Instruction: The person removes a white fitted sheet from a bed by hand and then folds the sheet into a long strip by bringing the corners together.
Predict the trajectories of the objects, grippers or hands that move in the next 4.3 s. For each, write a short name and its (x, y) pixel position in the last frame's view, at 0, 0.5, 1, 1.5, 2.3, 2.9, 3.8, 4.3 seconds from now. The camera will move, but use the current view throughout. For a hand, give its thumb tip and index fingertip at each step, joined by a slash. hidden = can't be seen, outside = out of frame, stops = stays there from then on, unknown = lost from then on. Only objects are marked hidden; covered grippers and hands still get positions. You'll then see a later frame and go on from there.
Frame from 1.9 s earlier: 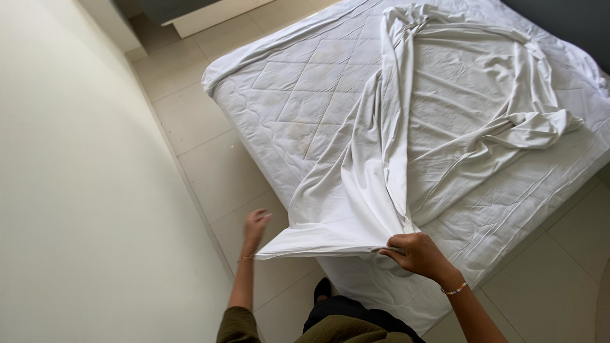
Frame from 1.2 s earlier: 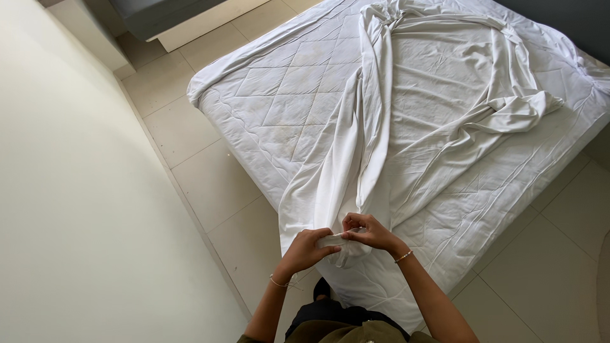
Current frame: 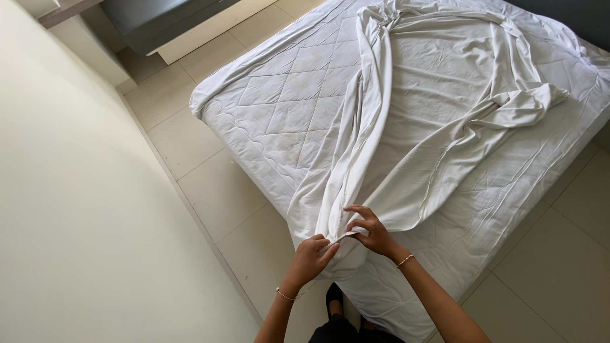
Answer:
white fitted sheet: (417, 119) (433, 115) (462, 125) (476, 127) (483, 118) (509, 92) (515, 101) (502, 98)
left hand: (338, 246)/(326, 260) (347, 261)/(327, 275) (350, 274)/(345, 289) (369, 294)/(353, 324) (366, 268)/(350, 287) (452, 211)/(430, 193) (425, 225)/(426, 230) (423, 234)/(425, 242)
right hand: (345, 235)/(347, 232) (350, 226)/(355, 226) (383, 219)/(384, 219) (378, 216)/(380, 217) (423, 188)/(425, 190) (447, 191)/(443, 192) (445, 204)/(443, 193) (451, 207)/(441, 201)

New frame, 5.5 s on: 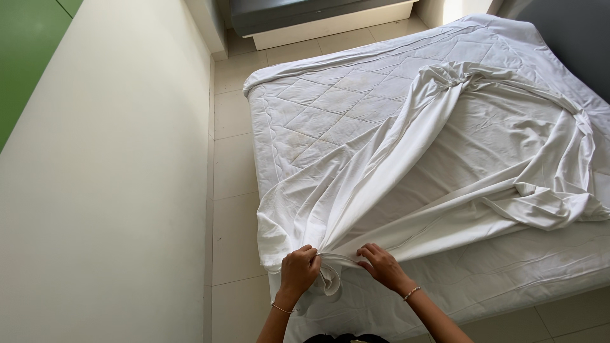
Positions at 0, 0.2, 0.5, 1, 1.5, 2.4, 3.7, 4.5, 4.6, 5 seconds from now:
white fitted sheet: (443, 167) (443, 167) (439, 168) (440, 168) (444, 166) (420, 158) (442, 190) (467, 183) (469, 182) (472, 179)
left hand: (313, 257)/(306, 267) (321, 260)/(313, 269) (315, 259)/(308, 269) (319, 259)/(311, 269) (316, 266)/(308, 274) (319, 275)/(311, 283) (280, 249)/(273, 257) (282, 261)/(277, 271) (294, 259)/(288, 269) (431, 248)/(427, 236)
right hand: (357, 261)/(358, 257) (357, 256)/(355, 246) (366, 246)/(366, 239) (354, 268)/(355, 266) (376, 231)/(381, 228) (346, 217)/(344, 220) (466, 210)/(460, 207) (446, 227)/(443, 228) (442, 232)/(438, 234) (426, 238)/(427, 239)

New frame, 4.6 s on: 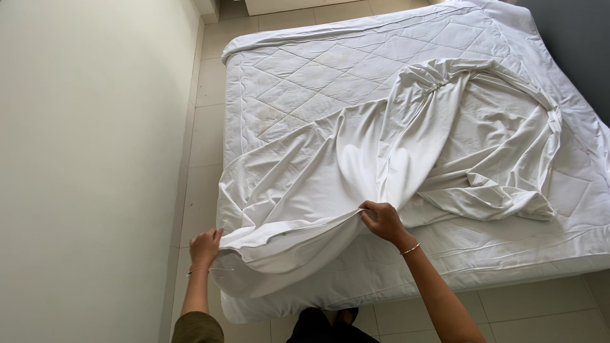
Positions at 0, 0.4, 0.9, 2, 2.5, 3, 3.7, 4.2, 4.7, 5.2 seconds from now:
white fitted sheet: (400, 167) (396, 164) (393, 162) (403, 154) (400, 152) stops
left hand: (229, 227)/(226, 236) (348, 226)/(347, 215) (340, 214)/(338, 219) (341, 234)/(338, 227) (349, 235)/(347, 232) (332, 228)/(331, 226) (331, 236)/(328, 234) (339, 242)/(328, 251) (336, 242)/(334, 240) (320, 223)/(311, 236)
right hand: (364, 213)/(360, 214) (346, 217)/(347, 217) (347, 213)/(347, 214) (362, 205)/(353, 204) (366, 201)/(358, 201) (387, 200)/(384, 198) (369, 181)/(370, 182) (358, 210)/(358, 211) (371, 176)/(372, 177) (401, 163)/(402, 166)

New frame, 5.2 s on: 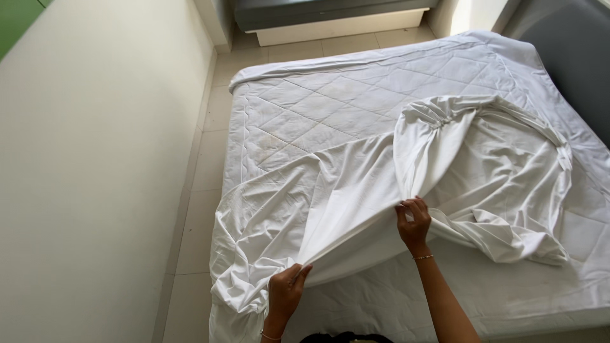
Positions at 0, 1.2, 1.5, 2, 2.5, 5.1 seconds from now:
white fitted sheet: (391, 192) (418, 194) (427, 194) (425, 196) (407, 206) (410, 190)
left hand: (310, 268)/(300, 281) (382, 264)/(383, 249) (387, 267)/(378, 268) (363, 278)/(355, 286) (357, 320)/(350, 318) unknown
right hand: (398, 202)/(399, 206) (380, 258)/(381, 262) (389, 262)/(389, 262) (421, 247)/(424, 247) (480, 210)/(472, 205) (428, 170)/(426, 167)

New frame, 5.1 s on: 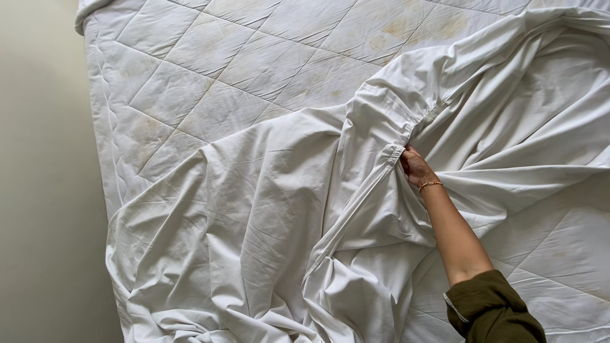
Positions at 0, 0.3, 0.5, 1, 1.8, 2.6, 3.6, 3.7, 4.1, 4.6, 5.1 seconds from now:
white fitted sheet: (362, 191) (352, 193) (333, 209) (321, 245) (300, 260) (305, 241) (295, 276) (290, 286) (286, 295) (298, 304) (330, 325)
right hand: (391, 156)/(390, 148) (377, 240)/(373, 236) (371, 302)/(370, 302) (386, 335)/(383, 333) (374, 324)/(359, 313) (367, 328)/(345, 300) (384, 341)/(357, 328) outside (467, 318)/(477, 330) outside outside

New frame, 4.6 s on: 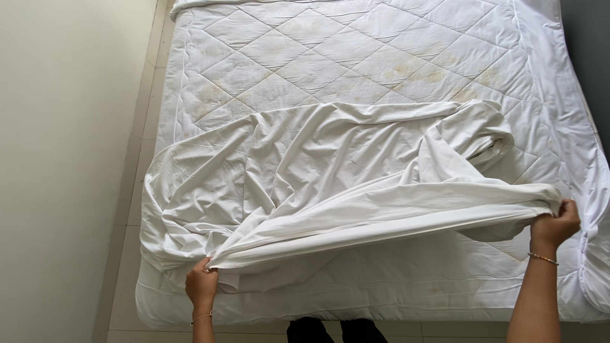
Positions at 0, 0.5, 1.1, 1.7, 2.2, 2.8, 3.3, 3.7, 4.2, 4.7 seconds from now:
white fitted sheet: (329, 195) (349, 209) (359, 209) (350, 212) (315, 212) (287, 210) (295, 205) (278, 199) (264, 198) (256, 201)
left hand: (212, 271)/(215, 257) (200, 294)/(201, 288) (182, 283)/(184, 282) (188, 277)/(179, 278) (344, 298)/(346, 293) (323, 281)/(322, 274) (297, 280)/(296, 267) (246, 249)/(231, 262) (230, 263)/(236, 264) (222, 274)/(217, 264)
right hand: (549, 201)/(554, 205) (573, 231)/(576, 240) (592, 266)/(596, 265) outside (436, 200)/(436, 190) (343, 291)/(329, 283) (351, 279)/(334, 283) (301, 234)/(286, 236) (255, 248)/(242, 246) (237, 274)/(223, 276)

